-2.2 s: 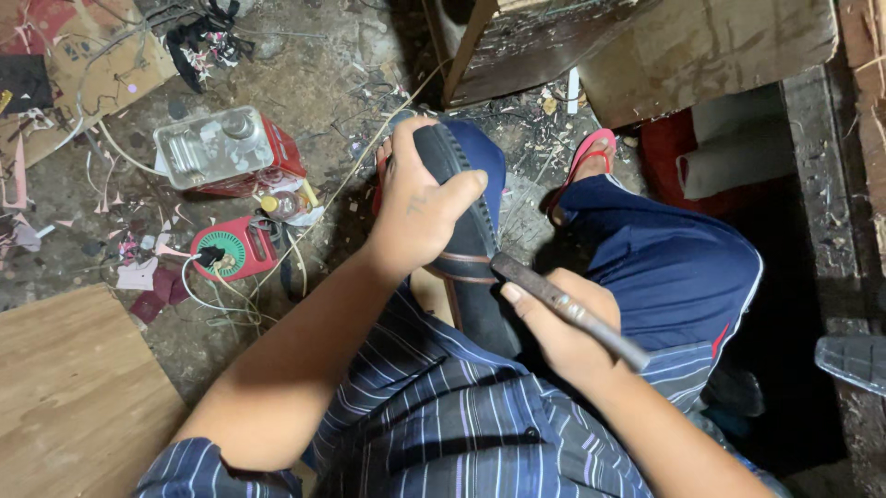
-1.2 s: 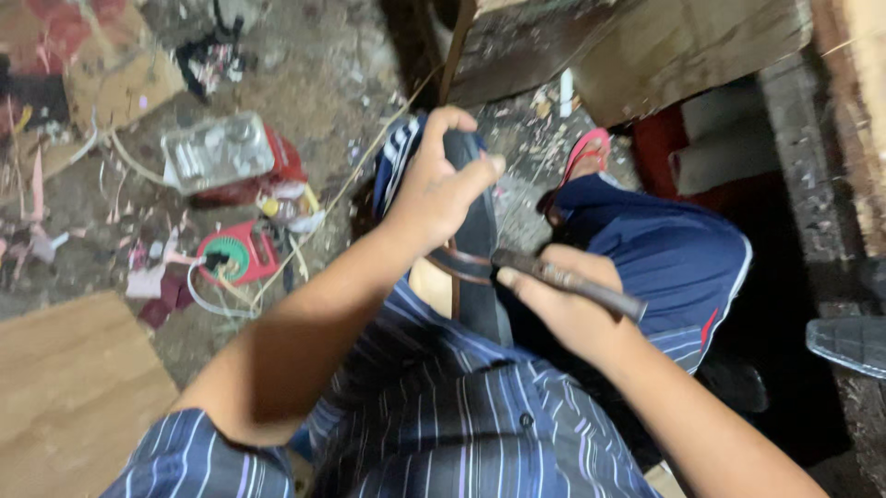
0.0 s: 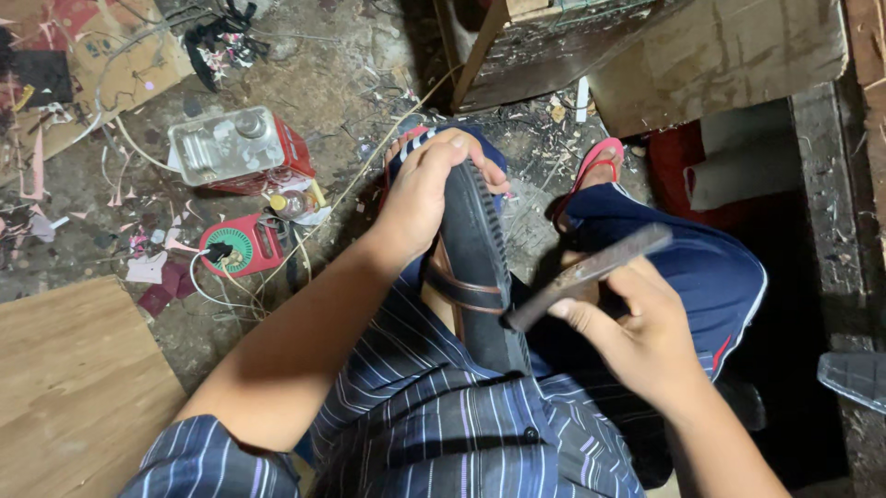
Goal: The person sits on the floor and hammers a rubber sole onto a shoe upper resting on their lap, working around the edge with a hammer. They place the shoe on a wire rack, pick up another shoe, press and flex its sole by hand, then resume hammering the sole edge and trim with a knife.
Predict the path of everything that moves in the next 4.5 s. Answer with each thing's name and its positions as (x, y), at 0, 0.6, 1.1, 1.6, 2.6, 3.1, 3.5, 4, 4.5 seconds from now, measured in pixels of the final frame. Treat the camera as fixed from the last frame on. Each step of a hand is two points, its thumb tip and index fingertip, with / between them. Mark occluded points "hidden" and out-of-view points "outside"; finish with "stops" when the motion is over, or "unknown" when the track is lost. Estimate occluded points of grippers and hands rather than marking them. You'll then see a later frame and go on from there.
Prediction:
black strap shoe with rubber sole: (475, 270) (477, 268) (483, 253) (497, 257) (607, 318) (644, 369) (624, 310) (617, 340) (625, 341)
cobbler's hammer with wooden handle: (584, 277) (587, 255) (590, 246) (602, 122) (733, 377) (747, 374) outside (696, 444) (736, 439)
left hand: (456, 144)/(477, 161) (466, 141)/(488, 162) (462, 127)/(490, 143) (488, 137)/(504, 155) (615, 360)/(659, 271) (627, 395)/(688, 308) (653, 355)/(687, 271) (654, 395)/(672, 322) (649, 380)/(694, 305)
right hand: (561, 303)/(575, 266) (524, 293)/(544, 285) (523, 249)/(559, 242) (523, 154)/(546, 151) (658, 389)/(700, 353) (630, 390)/(665, 347) (803, 443)/(873, 382) (654, 415)/(683, 367) (673, 402)/(733, 362)

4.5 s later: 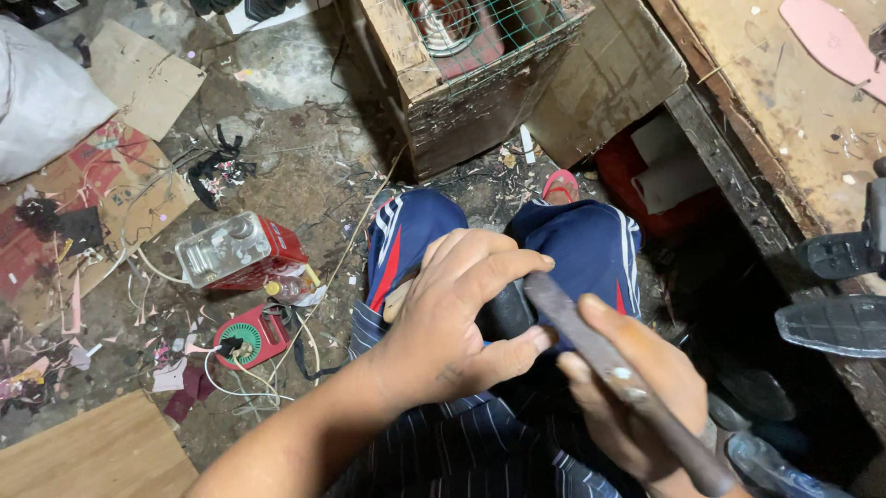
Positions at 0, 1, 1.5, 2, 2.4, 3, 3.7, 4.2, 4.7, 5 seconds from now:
black strap shoe with rubber sole: (504, 310) (447, 301) (521, 327) (536, 336) (521, 246) (538, 269) (523, 254) (517, 258) (504, 247) (510, 244)
cobbler's hammer with wooden handle: (623, 376) (608, 317) (706, 348) (686, 397) (675, 335) (769, 273) (840, 262) (589, 261) (559, 259) (558, 276)
left hand: (538, 341)/(541, 266) (541, 375)/(540, 286) (538, 378)/(529, 303) (522, 377)/(531, 293) (505, 277)/(513, 221) (511, 277)/(521, 244) (501, 257)/(511, 228) (494, 265)/(487, 201) (459, 232)/(451, 224) (464, 228)/(454, 219)
right hand: (572, 359)/(600, 309) (552, 322)/(583, 259) (648, 339)/(657, 328) (635, 384)/(645, 388) (636, 365)/(666, 318) (667, 276)/(701, 262) (750, 345)/(749, 323) (578, 319)/(611, 296) (560, 322)/(579, 307) (559, 334)/(584, 308)

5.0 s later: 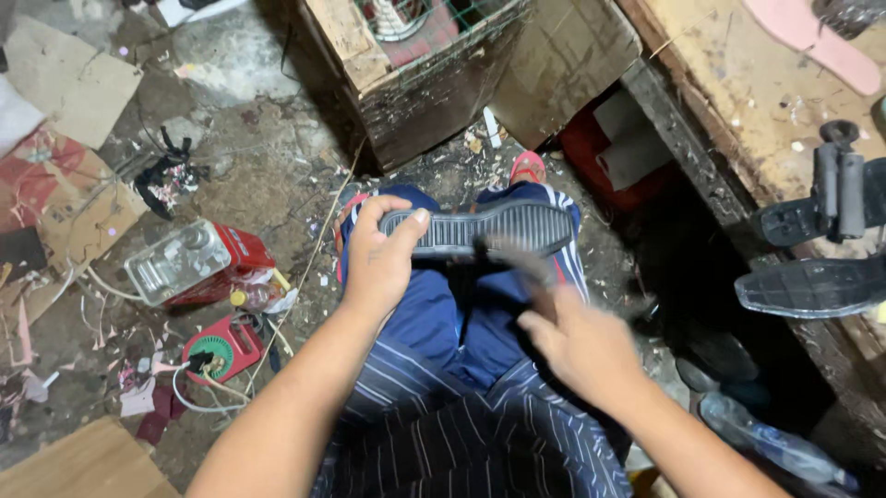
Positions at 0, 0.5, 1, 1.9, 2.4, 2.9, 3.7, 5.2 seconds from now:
black strap shoe with rubber sole: (473, 232) (475, 234) (480, 236) (480, 247) (476, 245) (455, 323) (442, 309) (431, 327)
cobbler's hammer with wooden handle: (523, 263) (496, 245) (723, 301) (638, 229) (651, 322) (692, 346) (541, 260) (582, 353)
left hand: (425, 219)/(414, 210) (427, 226)/(410, 215) (425, 223)/(410, 212) (436, 286)/(415, 229) (436, 282)/(414, 224) (419, 272)/(429, 240) (422, 261)/(425, 249) (417, 284)/(417, 246)
right hand: (528, 323)/(552, 294) (531, 337)/(546, 312) (591, 364)/(603, 330) (623, 336)/(618, 317) (504, 339)/(510, 292) (653, 342)/(639, 326) (497, 284)/(515, 293) (567, 364)/(566, 333)

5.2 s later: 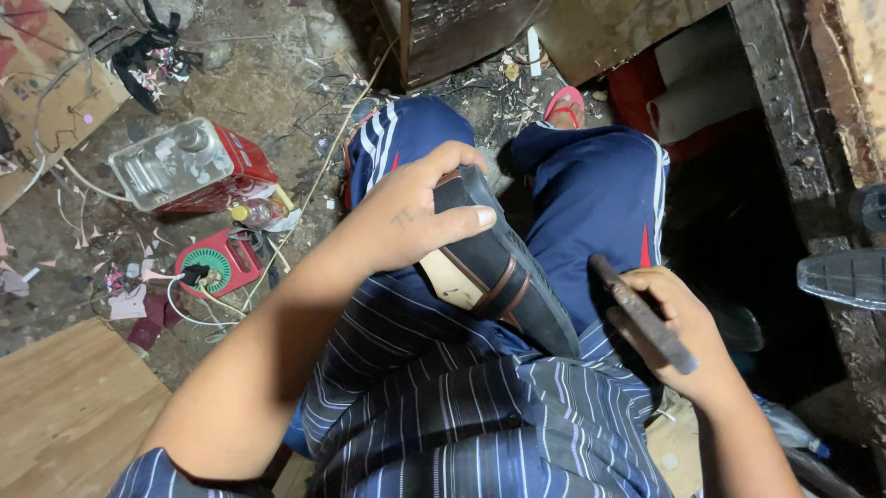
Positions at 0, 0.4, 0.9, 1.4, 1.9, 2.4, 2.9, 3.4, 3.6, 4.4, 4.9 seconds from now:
black strap shoe with rubber sole: (496, 270) (499, 271) (498, 270) (486, 256) (576, 240) (607, 252) (612, 224) (485, 204) (484, 204) (507, 229) (543, 262)
cobbler's hammer with wooden handle: (640, 313) (611, 318) (605, 312) (617, 312) (670, 307) stops
left hand: (488, 220)/(486, 175) (490, 224)/(478, 180) (467, 188)/(475, 182) (489, 235)/(473, 166) (501, 237)/(488, 186) (597, 331)/(602, 276) (604, 336)/(591, 232) (498, 260)/(566, 243) (496, 262)/(563, 245) (514, 293)/(562, 265) (545, 328)/(552, 216)
right hand: (617, 322)/(622, 290) (610, 327)/(608, 297) (602, 322)/(611, 294) (616, 325)/(625, 295) (609, 348)/(612, 271) (676, 293)/(636, 262) (650, 319)/(695, 232) (580, 347)/(593, 295) (573, 347)/(583, 297) (568, 340)/(606, 283) (651, 331)/(715, 232)

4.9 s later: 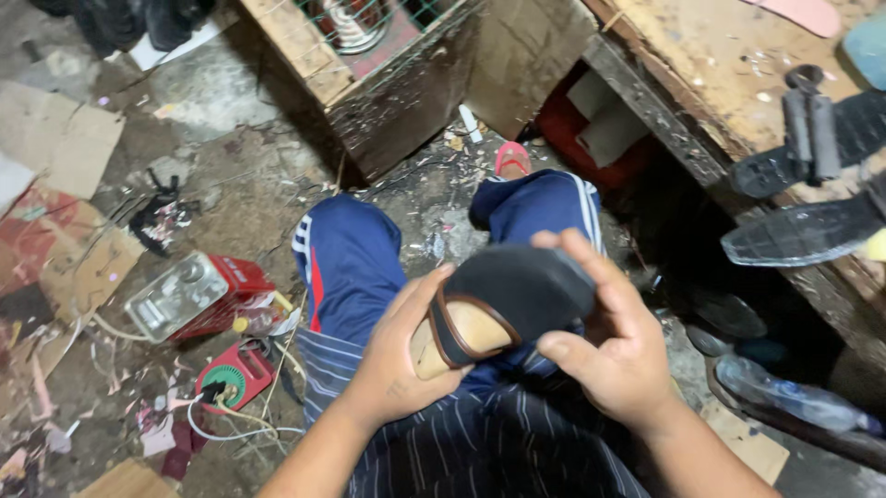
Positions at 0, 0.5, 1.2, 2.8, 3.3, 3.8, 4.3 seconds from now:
black strap shoe with rubber sole: (498, 304) (468, 327) (403, 249) outside outside hidden hidden
cobbler's hammer with wooden handle: (593, 318) (593, 318) (593, 318) hidden hidden (576, 259) (570, 290)
black strap shoe upper on wooden last: hidden hidden hidden hidden hidden outside (438, 139)
left hand: (469, 365)/(445, 266) (448, 359)/(402, 289) (434, 299)/(403, 239) unknown
right hand: (545, 344)/(568, 245) (507, 362)/(508, 273) (473, 371)/(476, 278) unknown

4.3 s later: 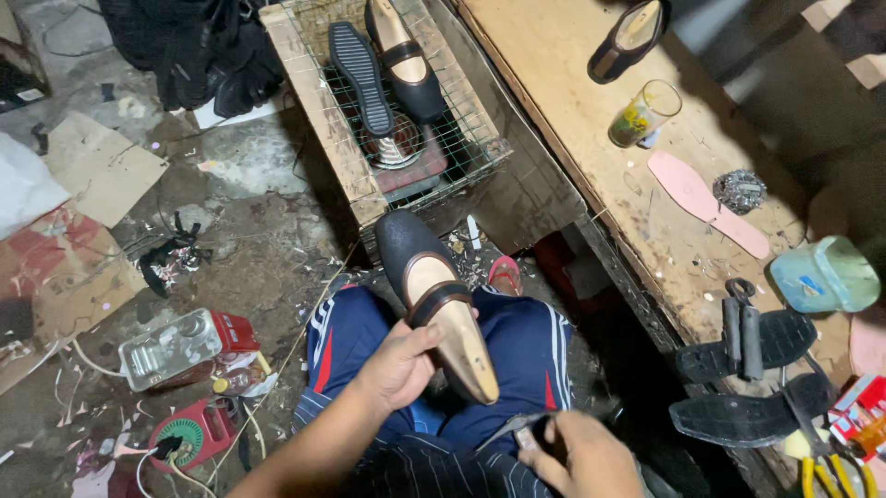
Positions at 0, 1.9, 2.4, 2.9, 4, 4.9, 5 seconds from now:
cobbler's hammer with wooden handle: (523, 436) hidden hidden hidden (669, 256) stops
black strap shoe upper on wooden last: (435, 302) hidden hidden (260, 336) (421, 82) (402, 57) (402, 57)
black strap shoe upper on wooden last: (404, 58) hidden hidden hidden (428, 380) (424, 396) (421, 397)

